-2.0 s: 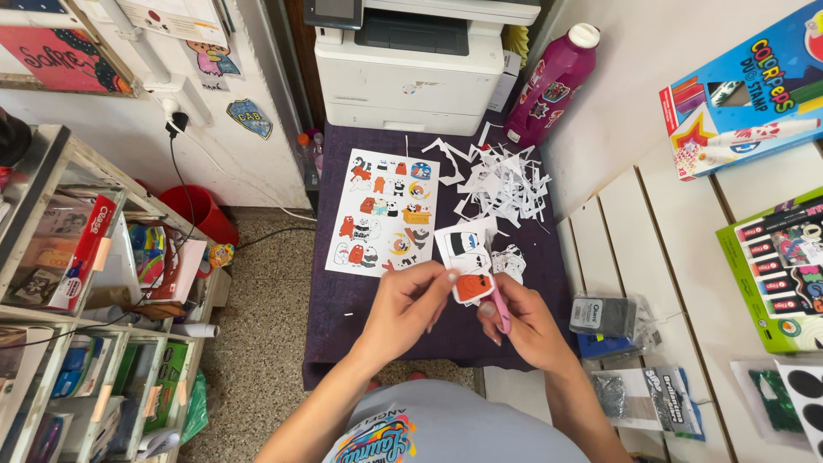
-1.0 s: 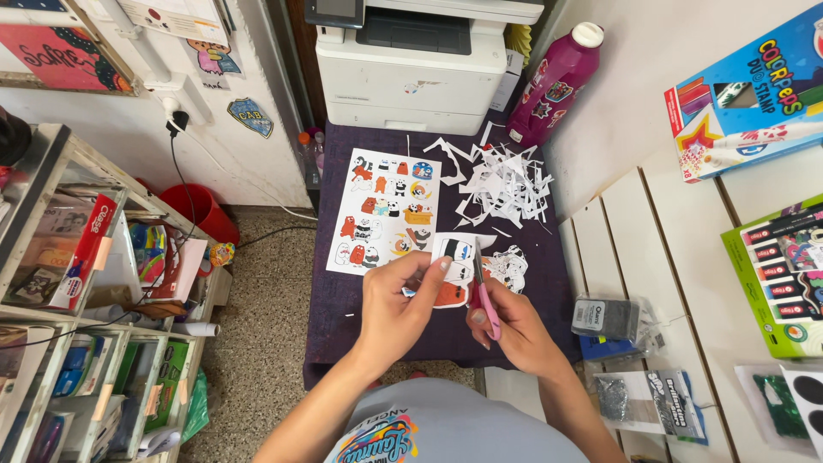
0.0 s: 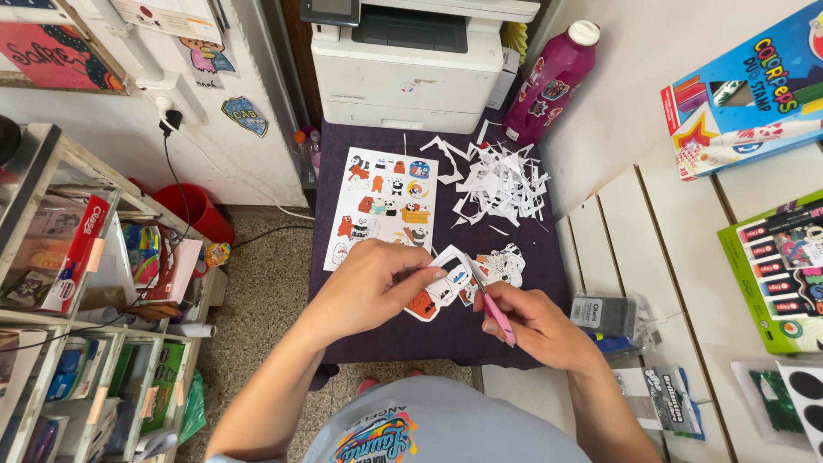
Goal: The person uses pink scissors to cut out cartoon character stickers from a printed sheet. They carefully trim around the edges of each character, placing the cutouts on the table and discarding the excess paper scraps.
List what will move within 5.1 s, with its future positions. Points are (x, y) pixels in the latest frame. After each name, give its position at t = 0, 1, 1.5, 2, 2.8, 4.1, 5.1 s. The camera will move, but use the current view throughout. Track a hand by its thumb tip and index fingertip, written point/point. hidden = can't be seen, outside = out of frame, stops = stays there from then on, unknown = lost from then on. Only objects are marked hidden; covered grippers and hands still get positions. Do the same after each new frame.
pink scissors: (491, 304) (476, 287) (484, 282) (490, 281) (492, 292) (520, 256) (486, 214)
three-bear sticker cutout: (441, 283) (439, 246) (443, 243) (447, 242) (455, 238) (492, 212) (451, 229)
left hand: (432, 270)/(427, 289) (466, 245)/(454, 270) (462, 243)/(446, 271) (467, 245)/(443, 270) (458, 246)/(427, 273) (488, 228)/(469, 241) (445, 240)/(433, 250)
right hand: (482, 322)/(483, 321) (463, 299)/(453, 289) (472, 297)/(461, 288) (482, 299)/(465, 299) (485, 306)/(483, 316) (508, 264)/(503, 263) (475, 227)/(479, 201)

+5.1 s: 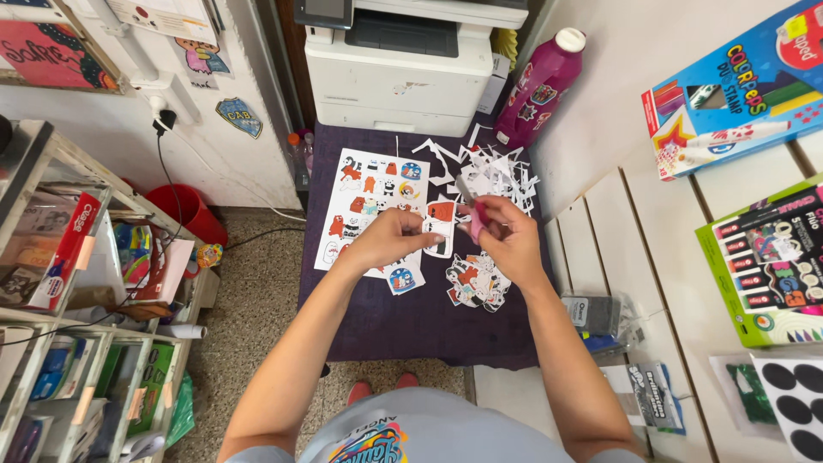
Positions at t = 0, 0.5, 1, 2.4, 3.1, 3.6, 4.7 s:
pink scissors: (473, 213) (456, 286) (469, 276) (477, 276) (479, 297) (470, 307) (474, 297)
three-bear sticker cutout: (440, 228) (424, 234) (446, 252) (462, 281) (466, 277) hidden hidden
round blue cartoon sticker: (403, 278) (403, 278) (403, 278) (403, 278) (412, 259) (417, 254) (401, 249)
left hand: (434, 239)/(422, 248) (422, 240)/(412, 270) (441, 259)/(425, 288) (452, 292)/(441, 288) (411, 270)/(400, 252) (433, 265)/(423, 254) (436, 270)/(424, 266)
right hand: (463, 226)/(467, 200) (442, 299)/(434, 282) (453, 285)/(447, 272) (464, 287)/(472, 276) (470, 306)/(472, 293) (459, 327)/(449, 308) (467, 313)/(455, 310)

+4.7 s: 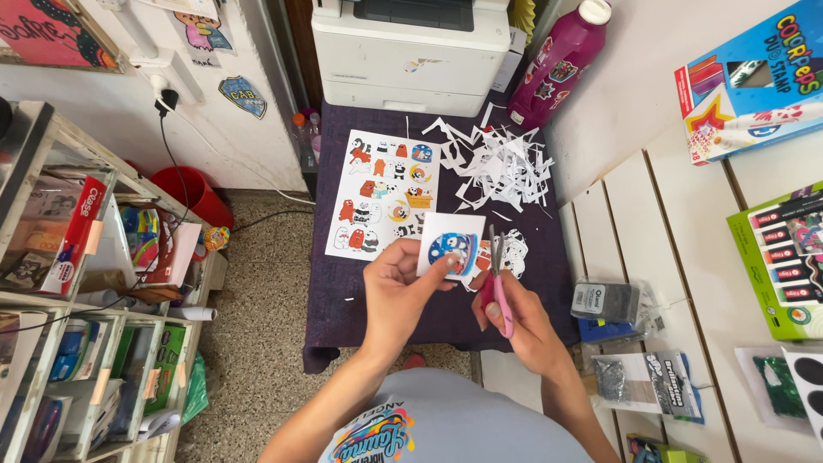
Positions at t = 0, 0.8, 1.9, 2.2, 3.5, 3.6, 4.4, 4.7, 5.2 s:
pink scissors: (496, 287) (493, 300) (495, 300) (494, 300) (497, 303) (497, 301) (504, 302) (503, 300) (497, 294)
round blue cartoon sticker: (451, 250) (448, 258) (456, 263) (453, 261) (460, 255) (459, 255) (466, 266) (464, 267) (455, 250)
left hand: (459, 259)/(445, 254) (460, 266)/(467, 261) (470, 273)/(474, 272) (465, 272)/(466, 277) (469, 265)/(470, 263) (467, 265)/(470, 259) (473, 267)/(450, 300) (470, 270)/(455, 296) (447, 261)/(447, 263)
right hand: (490, 303)/(477, 299) (483, 316)/(473, 313) (484, 317)/(489, 324) (487, 319)/(477, 313) (490, 318)/(483, 316) (491, 319)/(483, 315) (493, 318)/(485, 316) (494, 319)/(488, 316) (489, 316)/(483, 311)

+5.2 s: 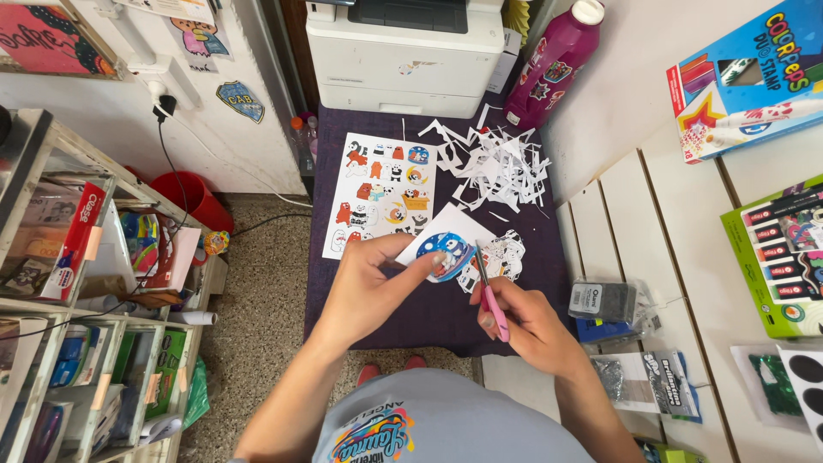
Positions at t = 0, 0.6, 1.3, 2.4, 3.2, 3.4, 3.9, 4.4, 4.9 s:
pink scissors: (489, 295) (483, 285) (486, 287) (486, 283) (492, 286) (491, 285) (502, 286) (499, 300) (439, 276)
round blue cartoon sticker: (445, 251) (448, 239) (454, 236) (458, 241) (455, 252) (453, 254) (472, 240) (464, 260) (419, 241)
left hand: (437, 261)/(438, 263) (464, 254)/(463, 267) (450, 247)/(450, 269) (455, 254)/(453, 280) (446, 266)/(438, 291) (443, 266)/(437, 290) (471, 249)/(475, 259) (458, 264)/(456, 282) (624, 370)/(534, 394)
right hand: (481, 316)/(476, 311) (472, 304)/(462, 293) (476, 304)/(470, 301) (477, 299)/(466, 298) (484, 301)/(481, 305) (485, 300)/(480, 301) (492, 302)/(486, 301) (489, 319)/(487, 318) (436, 291)/(437, 267)

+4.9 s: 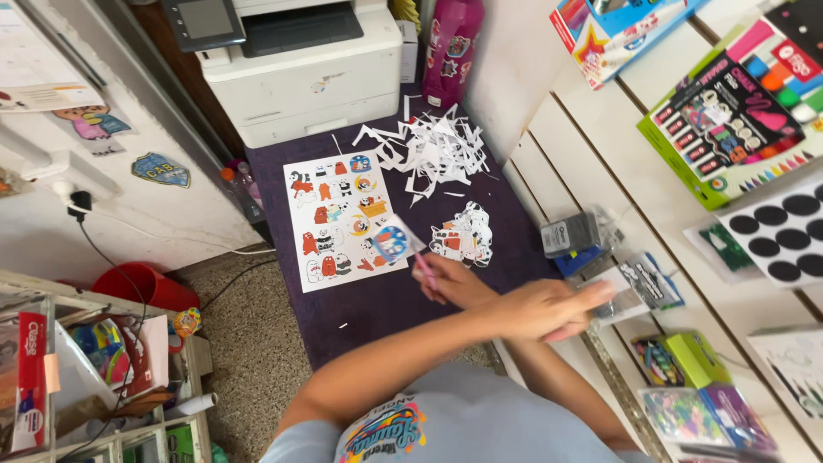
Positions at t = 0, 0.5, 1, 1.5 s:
pink scissors: (423, 266) (413, 274) (426, 264) (440, 258)
round blue cartoon sticker: (392, 242) (381, 248) (397, 234) (416, 229)
left hand: (613, 282)/(547, 335) (624, 326)/(586, 355) (587, 329)/(580, 339) (457, 229)/(428, 224)
right hand: (425, 281)/(418, 259) (404, 282)/(403, 282) (417, 270)/(413, 260) (432, 264)/(438, 253)

